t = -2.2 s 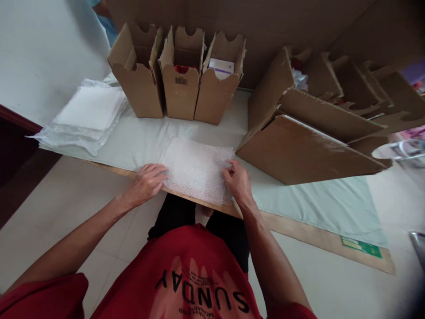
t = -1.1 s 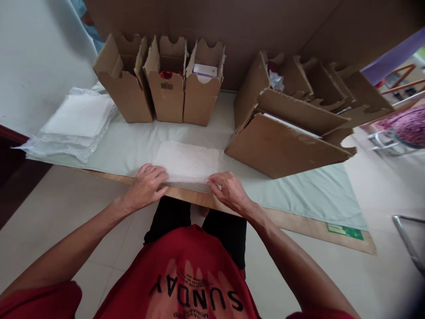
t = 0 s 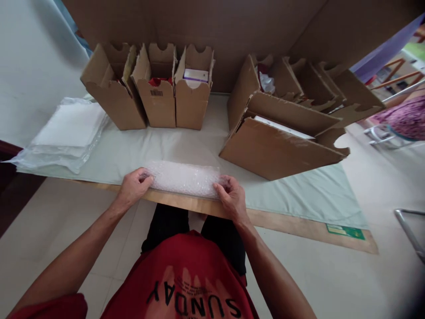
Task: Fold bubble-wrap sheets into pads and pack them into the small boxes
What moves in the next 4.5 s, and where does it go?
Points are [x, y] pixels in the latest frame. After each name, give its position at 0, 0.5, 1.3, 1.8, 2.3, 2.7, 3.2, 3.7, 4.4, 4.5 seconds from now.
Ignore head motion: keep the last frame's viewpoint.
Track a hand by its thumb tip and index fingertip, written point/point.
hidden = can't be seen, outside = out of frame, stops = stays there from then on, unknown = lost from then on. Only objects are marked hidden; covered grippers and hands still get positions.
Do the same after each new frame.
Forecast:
bubble-wrap sheet: [183, 178] [181, 177] [183, 177] [180, 176] [183, 176] [191, 182] [188, 182] [185, 170] stops
left hand: [152, 177]/[151, 179] [153, 177]/[151, 162] [182, 192]/[184, 177] [154, 176]/[155, 170] [153, 173]/[152, 166] [174, 158]/[177, 143] [182, 205]/[192, 191] [173, 186]/[172, 195] [175, 173]/[174, 165] [175, 173]/[174, 163]
right hand: [214, 182]/[216, 177] [210, 177]/[216, 166] [197, 186]/[190, 179] [204, 177]/[200, 175] [206, 176]/[204, 174] [204, 192]/[209, 177] [201, 192]/[204, 178] [200, 191]/[206, 167] [191, 172]/[196, 175] [191, 171]/[196, 173]

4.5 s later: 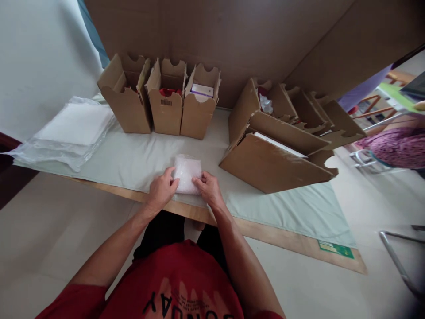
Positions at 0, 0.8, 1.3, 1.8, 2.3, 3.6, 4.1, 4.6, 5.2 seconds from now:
bubble-wrap sheet: [187, 175] [186, 173] [185, 175] [185, 172] [185, 176] [206, 208] [279, 130] [258, 132] [249, 139]
left hand: [176, 179]/[175, 169] [172, 186]/[179, 167] [177, 186]/[179, 182] [178, 167]/[176, 167] [178, 169]/[174, 160] [202, 215]/[210, 207] [219, 194]/[223, 190] [196, 187]/[197, 188] [196, 187]/[197, 188]
right hand: [192, 178]/[196, 181] [192, 189]/[185, 187] [191, 189]/[187, 181] [193, 168]/[192, 159] [192, 172]/[189, 172] [223, 214]/[217, 205] [307, 128]/[295, 122] [272, 124]/[267, 131] [256, 131]/[248, 135]

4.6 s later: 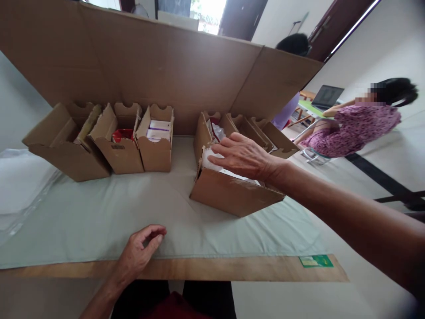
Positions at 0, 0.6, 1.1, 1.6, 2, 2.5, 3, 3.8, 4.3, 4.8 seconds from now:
bubble-wrap sheet: [212, 160] [209, 166] [209, 169] [209, 169] [205, 169] [189, 182] [165, 186] [155, 206] [165, 219] [184, 202]
cardboard box with white carton: [236, 185] [236, 185] [236, 185] [236, 185] [236, 185] [226, 194] [208, 204] [194, 214] [176, 197] [183, 185]
left hand: [161, 234]/[164, 232] [161, 233]/[165, 232] [163, 233]/[167, 232] [165, 232]/[168, 231] [185, 204]/[181, 187] [191, 206]/[185, 192] [169, 223]/[163, 201] [160, 246]/[155, 225] [157, 254]/[138, 230] [175, 229]/[161, 206]
right hand: [219, 157]/[217, 162] [210, 161]/[204, 165] [212, 165]/[204, 168] [214, 163]/[211, 169] [280, 207]/[286, 196] [249, 215]/[248, 198] [244, 225]/[242, 203] [222, 235]/[223, 210] [205, 193]/[210, 172] [207, 183]/[205, 168]

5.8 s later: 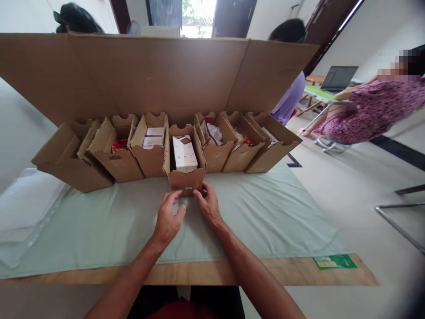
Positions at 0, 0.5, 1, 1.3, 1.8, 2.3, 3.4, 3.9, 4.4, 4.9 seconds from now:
cardboard box with white carton: [185, 160] [184, 145] [178, 137] stops
cardboard box with purple-white cartons: [150, 145] [150, 145] [150, 145] [151, 145] [150, 166] [117, 227] [209, 174] [203, 175] stops
bubble-wrap sheet: hidden hidden hidden hidden hidden hidden hidden outside [1, 202] outside
left hand: [181, 203]/[181, 192] [187, 179]/[185, 164] [156, 160]/[154, 144] [148, 152]/[154, 148] [144, 184]/[151, 182] [4, 313]/outside [175, 210]/[168, 189] [25, 237]/[33, 223] [18, 226]/[30, 220] outside
right hand: [195, 190]/[197, 182] [201, 190]/[202, 180] [200, 190]/[201, 180] [200, 188]/[202, 181] [201, 188]/[201, 181] [193, 188]/[193, 182] [219, 201]/[223, 196] [218, 197]/[224, 199] [214, 197]/[223, 198] [219, 198]/[228, 190]

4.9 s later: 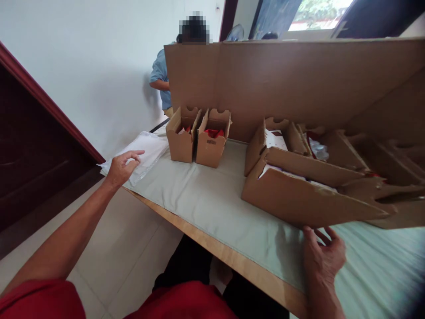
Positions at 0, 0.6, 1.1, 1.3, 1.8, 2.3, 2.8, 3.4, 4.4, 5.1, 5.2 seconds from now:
bubble-wrap sheet: [141, 154] [212, 229] [280, 241] [265, 242] [261, 238] [251, 234] [253, 236] [246, 232] [246, 232] [276, 237] [297, 223]
left hand: [137, 161]/[139, 163] [192, 187]/[189, 192] [237, 219]/[235, 217] [225, 236]/[228, 238] [229, 221]/[222, 224] [226, 219]/[226, 202] [250, 244]/[256, 231] [234, 238]/[236, 218] [226, 215]/[226, 211] [243, 211]/[243, 201] [256, 196]/[254, 194]
right hand: [305, 226]/[317, 223] [252, 249]/[234, 216] [305, 259]/[294, 250] [287, 270]/[275, 264] [285, 260]/[283, 272] [276, 252]/[279, 264] [284, 258]/[282, 249] [259, 249]/[267, 234] [265, 241]/[269, 238] [322, 257]/[317, 234] [354, 246]/[351, 228]

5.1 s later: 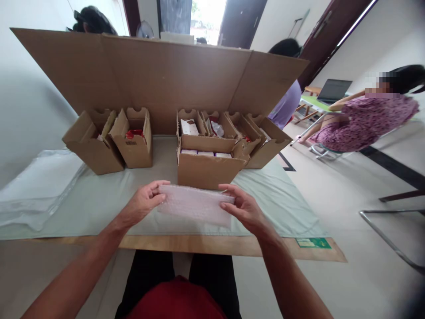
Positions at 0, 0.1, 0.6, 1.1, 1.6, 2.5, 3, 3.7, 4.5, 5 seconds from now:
cardboard box with purple-white cartons: [211, 163] [211, 163] [211, 163] [211, 163] [211, 163] [211, 163] [211, 162] [213, 169] [201, 173] [155, 186]
bubble-wrap sheet: [195, 204] [200, 187] [215, 148] [207, 155] [211, 155] [210, 154] [209, 153] [211, 158] [197, 163] [156, 183]
left hand: [167, 195]/[170, 186] [168, 178]/[169, 177] [185, 144]/[190, 139] [187, 152]/[186, 152] [199, 151]/[197, 157] [176, 187]/[169, 175] [194, 173]/[186, 161] [174, 188]/[169, 170] [172, 207]/[160, 183] unknown
right hand: [220, 203]/[218, 188] [229, 187]/[226, 176] [240, 142]/[236, 140] [231, 155]/[227, 151] [232, 149]/[230, 157] [243, 198]/[243, 190] [223, 176]/[229, 166] [227, 185]/[235, 175] [220, 189]/[226, 174] [184, 178]/[180, 158]

